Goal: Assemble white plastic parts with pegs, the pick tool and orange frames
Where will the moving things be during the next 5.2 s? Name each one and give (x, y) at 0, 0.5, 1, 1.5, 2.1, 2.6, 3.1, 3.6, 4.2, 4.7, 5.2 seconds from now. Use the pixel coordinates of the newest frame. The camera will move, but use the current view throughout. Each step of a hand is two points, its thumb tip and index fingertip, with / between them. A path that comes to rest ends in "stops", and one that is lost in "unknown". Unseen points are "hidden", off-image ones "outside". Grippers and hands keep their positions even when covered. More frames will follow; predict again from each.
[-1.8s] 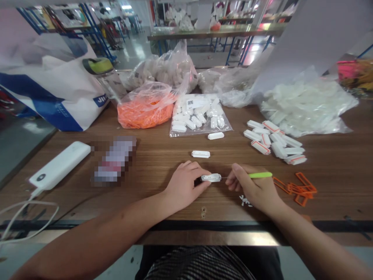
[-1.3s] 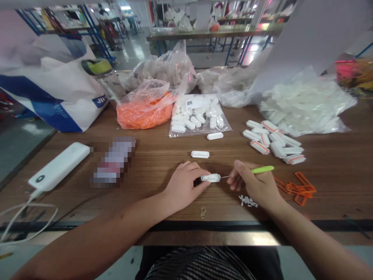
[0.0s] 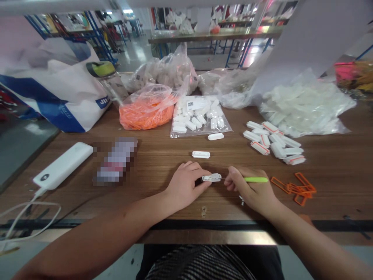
green-handled pick tool: (248, 179) (252, 175) (252, 171) (250, 172) (249, 177) (248, 173) (246, 173) (248, 174) (247, 175) (245, 178) (244, 180)
right hand: (228, 169)/(227, 185) (234, 163)/(230, 182) (234, 159)/(231, 177) (232, 161)/(230, 180) (231, 166)/(228, 184) (231, 162)/(227, 178) (229, 162)/(225, 179) (230, 163)/(226, 180) (230, 162)/(226, 179) (226, 167)/(221, 181) (226, 170)/(221, 184)

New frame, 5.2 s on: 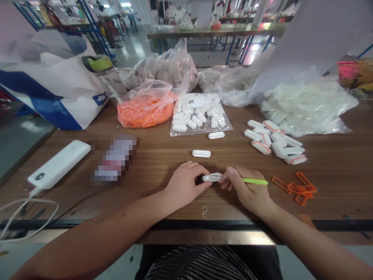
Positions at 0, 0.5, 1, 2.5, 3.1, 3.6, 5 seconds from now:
white plastic part: (213, 177) (213, 178) (213, 177) (208, 174) (206, 163) (206, 169) (209, 172)
green-handled pick tool: (247, 180) (247, 181) (247, 181) (218, 159) stops
orange plastic frame: (307, 182) (307, 182) (307, 182) hidden (306, 167) (218, 169) (215, 174)
left hand: (212, 181)/(210, 179) (212, 181)/(210, 179) (212, 181)/(210, 179) (207, 176)/(212, 171) (206, 167)/(211, 157) (209, 173)/(210, 161) (215, 180)/(214, 165)

